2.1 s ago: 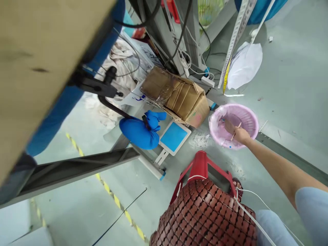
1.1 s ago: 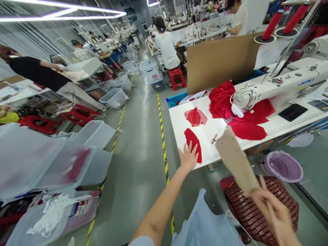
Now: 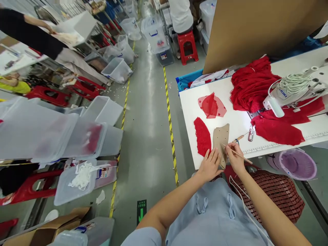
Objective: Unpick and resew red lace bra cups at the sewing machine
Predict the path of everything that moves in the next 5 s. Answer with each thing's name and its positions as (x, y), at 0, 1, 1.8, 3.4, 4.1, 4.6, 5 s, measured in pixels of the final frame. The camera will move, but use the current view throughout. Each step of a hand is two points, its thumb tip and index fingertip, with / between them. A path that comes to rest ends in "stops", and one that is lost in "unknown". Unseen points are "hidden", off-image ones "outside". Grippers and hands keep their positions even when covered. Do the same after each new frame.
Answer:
brown cardboard pattern template: (221, 142) (221, 142) (221, 142) (214, 150) hidden hidden outside
red lace bra cup piece: (202, 136) (202, 136) (202, 136) (200, 134) hidden hidden outside
thin pink pencil: (238, 154) (231, 155) (231, 157) hidden hidden hidden hidden
left hand: (224, 170)/(220, 154) (219, 165)/(221, 156) (216, 165)/(219, 157) (217, 149)/(202, 132) unknown

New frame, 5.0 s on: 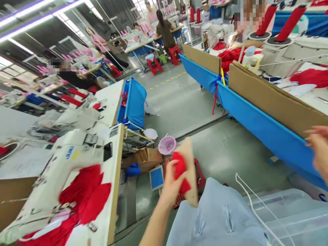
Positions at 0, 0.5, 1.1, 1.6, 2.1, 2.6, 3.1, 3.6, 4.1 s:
brown cardboard pattern template: (189, 169) outside hidden hidden hidden hidden hidden hidden hidden
red lace bra cup piece: (180, 172) outside hidden hidden hidden hidden hidden hidden hidden
left hand: (183, 171)/(177, 164) outside/(212, 235) unknown
right hand: (278, 139)/(270, 140) outside unknown

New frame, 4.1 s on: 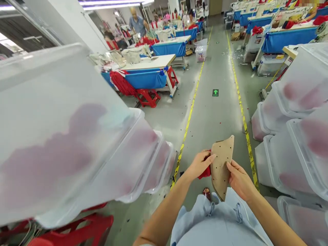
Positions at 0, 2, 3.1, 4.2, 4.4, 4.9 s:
brown cardboard pattern template: (221, 165) (227, 50) (283, 26) (312, 21) (316, 20) outside
red lace bra cup piece: (206, 169) (224, 50) (271, 33) (314, 20) (315, 19) hidden
left hand: (213, 154)/(212, 163) (228, 45)/(226, 50) (272, 31)/(271, 33) (311, 20)/(313, 20) (315, 19)/(317, 18) outside
right hand: (228, 161)/(222, 159) (242, 51)/(242, 54) (282, 24)/(281, 30) (313, 20)/(311, 24) (318, 18)/(316, 22) outside

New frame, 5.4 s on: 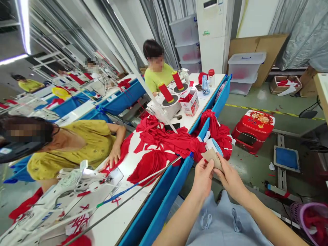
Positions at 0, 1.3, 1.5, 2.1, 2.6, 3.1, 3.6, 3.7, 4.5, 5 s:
brown cardboard pattern template: (212, 160) (229, 116) (238, 104) (223, 83) (210, 69) (200, 67) (194, 71) (193, 73) (188, 71) (196, 75)
white elastic band: hidden hidden hidden hidden hidden hidden (180, 66) (181, 64) (194, 77) (191, 77)
left hand: (215, 160)/(215, 155) (228, 111)/(224, 115) (238, 100)/(234, 104) (225, 106)/(224, 107) (197, 82)/(198, 81) (178, 73)/(177, 75) (179, 64)/(179, 65) (180, 63)/(180, 66) (194, 73)/(195, 82) (190, 75)/(192, 78)
right hand: (216, 168)/(214, 152) (233, 117)/(235, 124) (242, 106)/(239, 112) (228, 83)/(224, 87) (213, 69)/(211, 74) (204, 65)/(201, 70) (198, 69)/(197, 74) (198, 71)/(197, 76) (190, 69)/(190, 76) (197, 71)/(200, 78)

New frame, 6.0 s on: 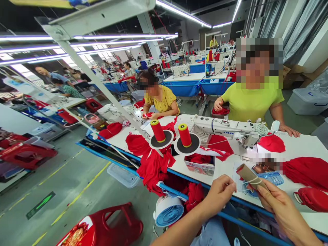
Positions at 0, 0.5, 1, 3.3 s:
brown cardboard pattern template: (253, 180) (252, 188) (287, 133) hidden
red lace bra cup piece: (241, 168) (264, 149) (291, 127) hidden
white elastic band: (253, 180) (252, 188) (287, 134) hidden
left hand: (238, 183)/(235, 191) (257, 206)/(254, 194) (206, 201)/(209, 195) outside
right hand: (254, 183)/(246, 179) (274, 198)/(255, 186) (283, 134)/(281, 141) outside/(55, 239)

